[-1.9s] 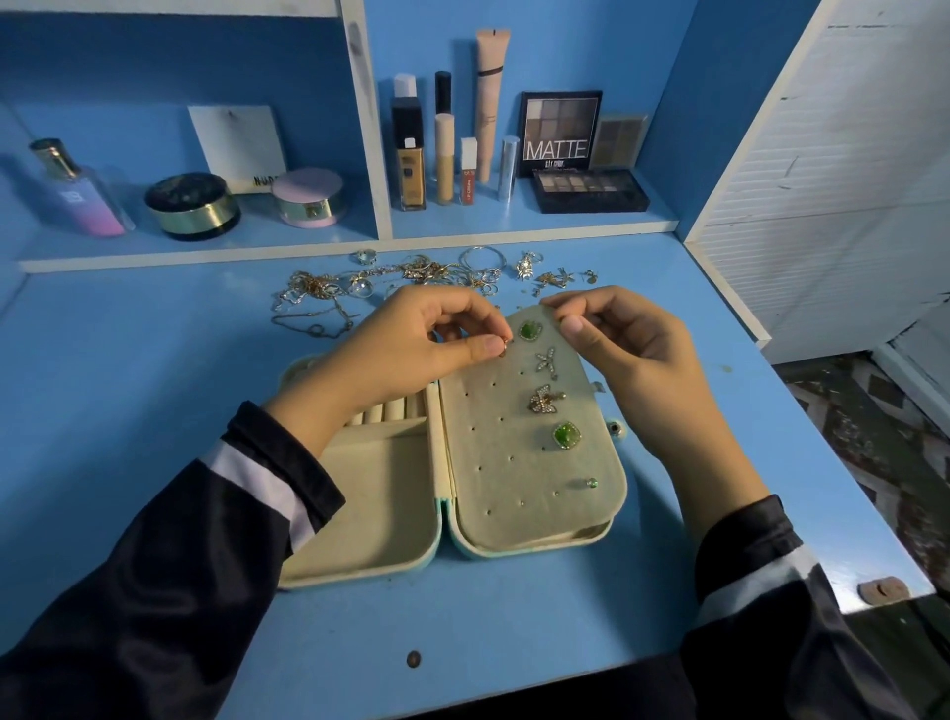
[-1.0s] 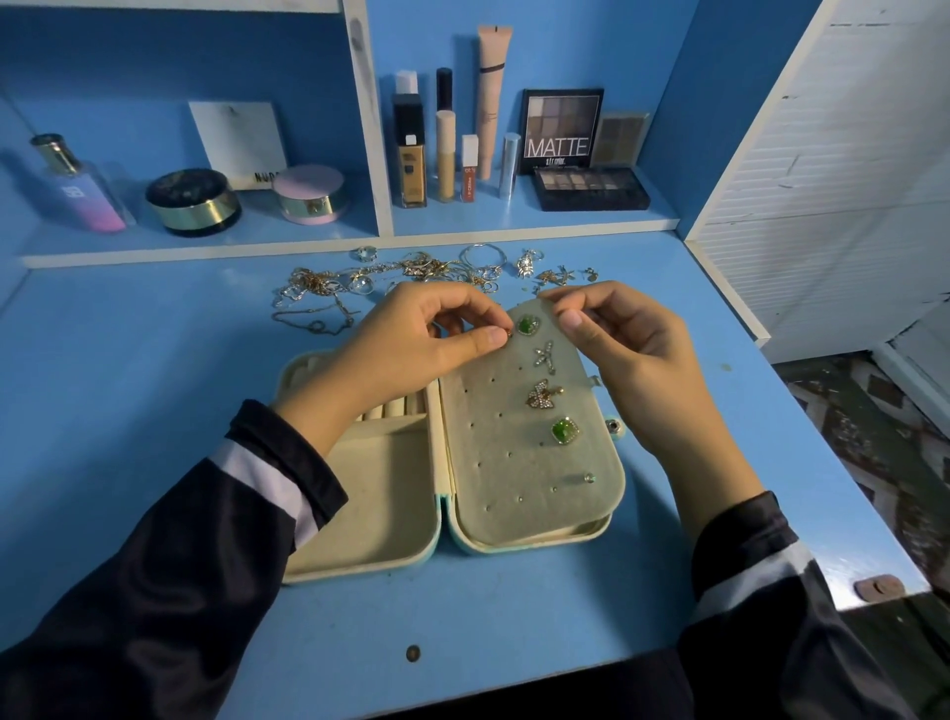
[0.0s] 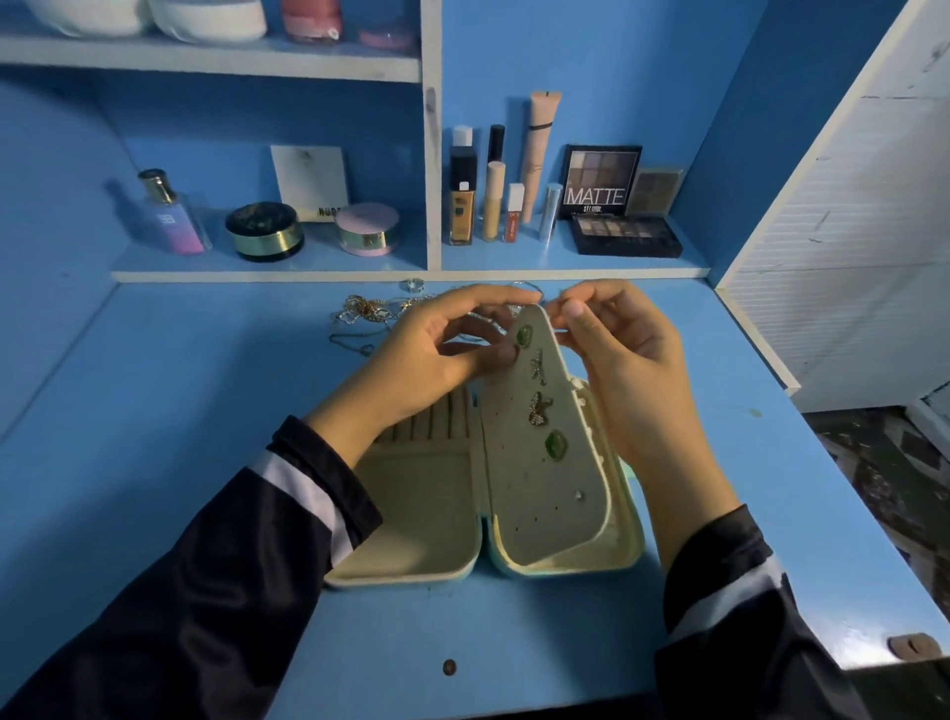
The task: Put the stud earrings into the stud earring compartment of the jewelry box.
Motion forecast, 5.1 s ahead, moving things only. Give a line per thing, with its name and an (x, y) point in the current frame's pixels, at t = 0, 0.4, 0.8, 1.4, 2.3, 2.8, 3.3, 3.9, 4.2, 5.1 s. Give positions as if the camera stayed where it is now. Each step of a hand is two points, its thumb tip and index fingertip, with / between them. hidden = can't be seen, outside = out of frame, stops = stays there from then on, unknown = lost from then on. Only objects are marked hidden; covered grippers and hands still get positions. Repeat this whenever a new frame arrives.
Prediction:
beige perforated earring panel of the jewelry box: (540, 438) (509, 437) (504, 435) (506, 438) (504, 437) (503, 438) (504, 438) (505, 437) (511, 435) (566, 467)
left hand: (518, 353)/(538, 298) (497, 346)/(499, 291) (482, 349)/(484, 299) (484, 348)/(482, 298) (482, 347)/(479, 297) (481, 350)/(480, 297) (480, 350)/(476, 300) (483, 351)/(479, 299) (494, 346)/(500, 294) (558, 381)/(575, 346)
right hand: (566, 304)/(559, 307) (517, 333)/(518, 322) (504, 344)/(507, 337) (501, 353)/(501, 344) (499, 354)/(494, 344) (496, 352)/(497, 346) (491, 349)/(486, 348) (494, 350)/(488, 347) (507, 346)/(502, 334) (616, 403)/(600, 370)

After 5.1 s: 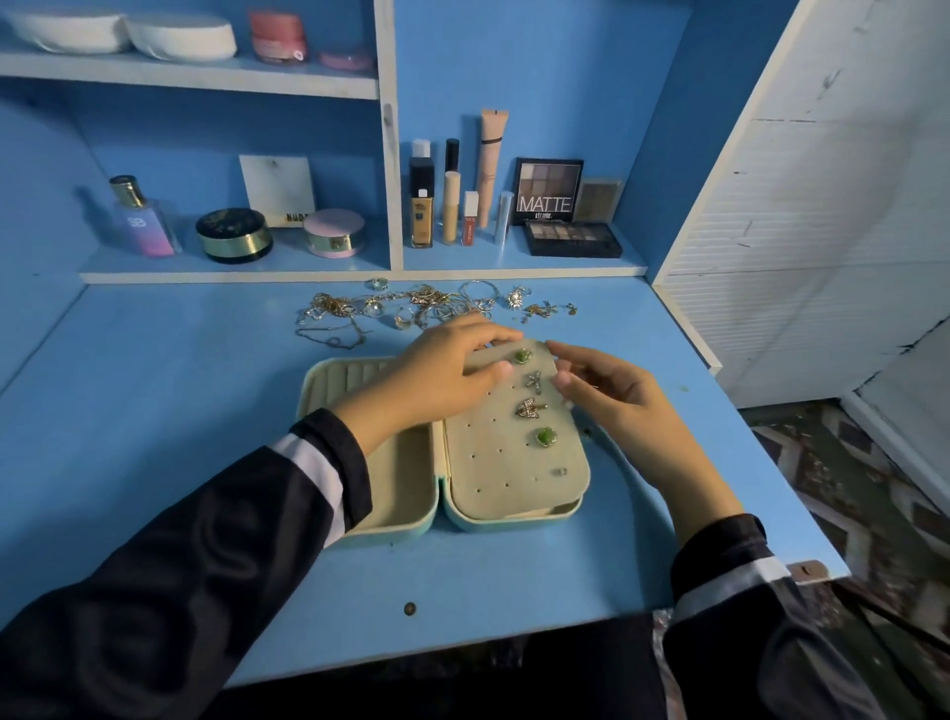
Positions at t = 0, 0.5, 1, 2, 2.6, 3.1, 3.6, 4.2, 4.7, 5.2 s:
small rounded metal stud earring: hidden hidden hidden hidden (572, 312) (567, 281) (522, 297) (503, 308) (501, 307) (497, 336)
left hand: (507, 361)/(522, 331) (509, 379)/(518, 346) (519, 380)/(529, 341) (562, 298)/(570, 290) (569, 301)/(571, 305) (562, 280)/(563, 280) (519, 303)/(520, 295) (498, 307)/(501, 301) (491, 304)/(500, 297) (490, 340)/(497, 328)
right hand: (557, 376)/(543, 350) (549, 388)/(539, 365) (542, 379)/(542, 353) (583, 316)/(581, 305) (584, 325)/(590, 315) (584, 326)/(587, 311) (572, 328)/(572, 319) (530, 335)/(522, 328) (539, 336)/(533, 339) (550, 360)/(543, 370)

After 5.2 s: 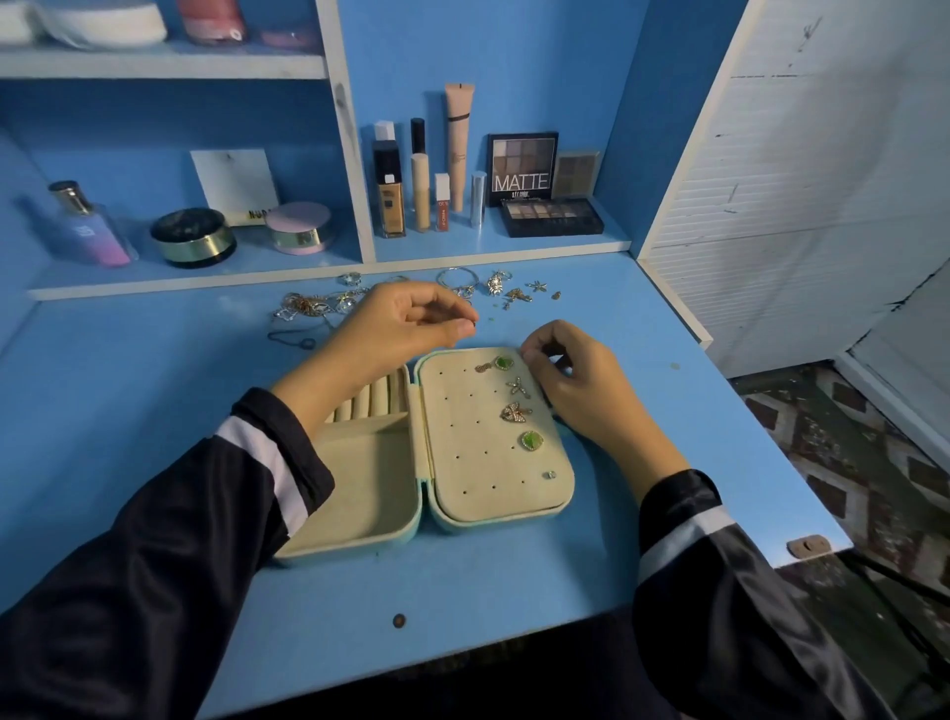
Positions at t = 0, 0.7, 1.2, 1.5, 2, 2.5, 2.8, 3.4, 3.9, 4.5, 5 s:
beige perforated earring panel of the jewelry box: (491, 436) (498, 429) (497, 423) (498, 423) (497, 423) (497, 422) (496, 421) (489, 409) (462, 402) (435, 401) (430, 404)
small rounded metal stud earring: (475, 327) (478, 364) (487, 376) (486, 374) (487, 372) (490, 365) hidden hidden hidden hidden hidden
left hand: (469, 331)/(475, 317) (472, 370)/(478, 357) (481, 375)/(491, 370) (480, 374)/(493, 366) (481, 373)/(492, 367) (481, 368)/(491, 359) (483, 367)/(488, 351) (482, 362)/(481, 282) (445, 355)/(449, 271) (422, 351)/(409, 274) (415, 351)/(402, 273)
right hand: (533, 347)/(527, 358) (538, 354)/(534, 360) (536, 346)/(531, 353) (536, 345)/(531, 351) (536, 343)/(532, 349) (535, 341)/(529, 346) (532, 338)/(526, 345) (517, 320)/(511, 328) (500, 310)/(494, 310) (451, 339)/(456, 330) (438, 351)/(437, 344)

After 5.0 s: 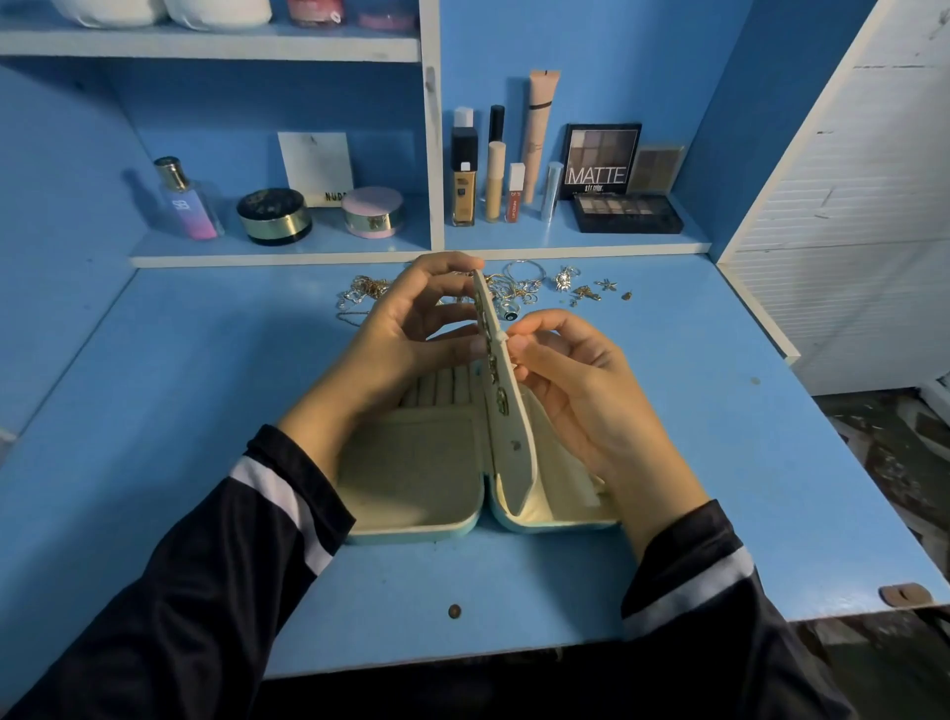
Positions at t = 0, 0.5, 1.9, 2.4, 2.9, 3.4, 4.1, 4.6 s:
beige perforated earring panel of the jewelry box: (503, 398) (504, 398) (504, 397) (506, 397) (506, 398) (504, 396) (542, 399) (565, 423)
left hand: (490, 343)/(483, 263) (488, 345)/(477, 270) (489, 343)/(475, 268) (490, 343)/(479, 268) (488, 344)/(474, 269) (491, 341)/(479, 265) (532, 342)/(545, 267) (558, 369)/(570, 315)
right hand: (511, 345)/(511, 337) (506, 351)/(507, 341) (502, 345)/(500, 344) (503, 347)/(502, 345) (506, 346)/(501, 345) (502, 347)/(498, 342) (578, 321)/(558, 291) (621, 370)/(605, 341)

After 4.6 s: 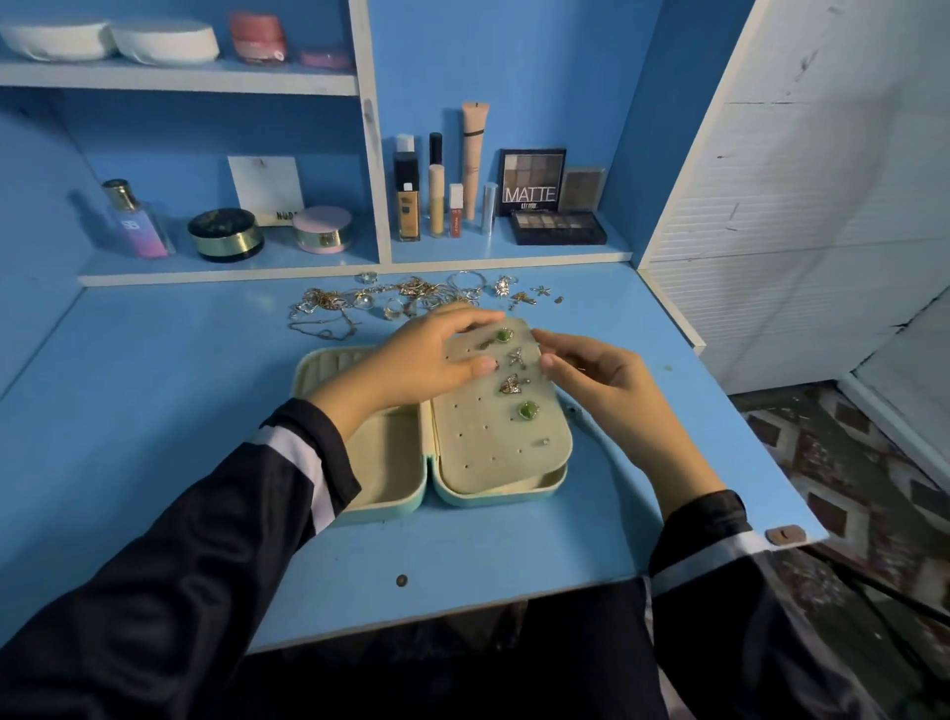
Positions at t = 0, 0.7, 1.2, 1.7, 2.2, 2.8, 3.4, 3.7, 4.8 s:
tiny metal stud earring: hidden hidden (530, 299) (530, 299) (535, 300) (543, 282) (508, 287) (488, 288) (476, 295)
left hand: (494, 363)/(504, 315) (505, 369)/(516, 326) (512, 300)/(521, 291) (521, 289)/(532, 286) (530, 297)/(537, 297) (536, 277)/(540, 278) (504, 287)/(500, 281) (487, 289)/(485, 279) (468, 296)/(479, 288)
right hand: (545, 359)/(532, 335) (529, 377)/(525, 360) (554, 343)/(562, 337) (558, 327)/(569, 307) (561, 328)/(570, 308) (558, 333)/(563, 315) (534, 324)/(531, 313) (514, 322)/(508, 312) (529, 316)/(524, 318)

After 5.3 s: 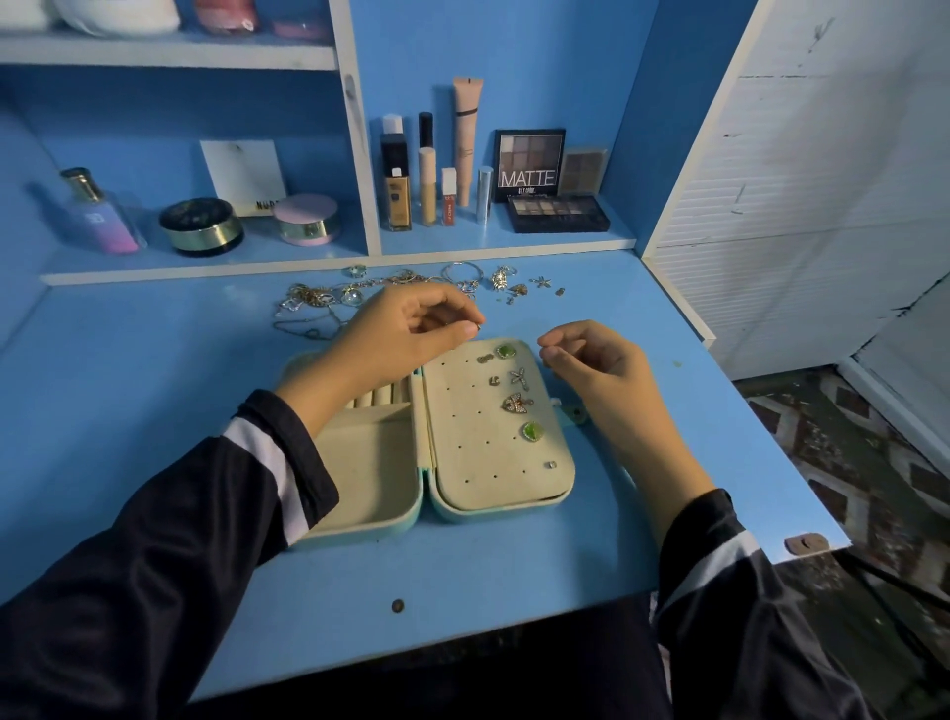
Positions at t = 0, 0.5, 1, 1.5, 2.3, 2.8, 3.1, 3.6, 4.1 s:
beige perforated earring panel of the jewelry box: (496, 425) (496, 425) (496, 425) (502, 421) (500, 416) (499, 414) (499, 414) (491, 406) (470, 401)
tiny metal stud earring: (479, 328) (491, 371) (492, 393) (499, 422) (506, 422) (513, 420) hidden hidden hidden
left hand: (470, 330)/(480, 320) (483, 373)/(488, 364) (487, 391)/(493, 387) (498, 421)/(507, 411) (503, 422)/(513, 412) (510, 418)/(511, 407) (514, 417)/(507, 382) (499, 406)/(517, 294) (476, 405)/(484, 294)
right hand: (546, 346)/(538, 347) (553, 381)/(549, 382) (551, 384)/(550, 387) (560, 371)/(557, 375) (554, 360)/(554, 360) (552, 360)/(552, 360) (553, 358)/(550, 359) (537, 343)/(534, 339) (507, 349)/(506, 340)

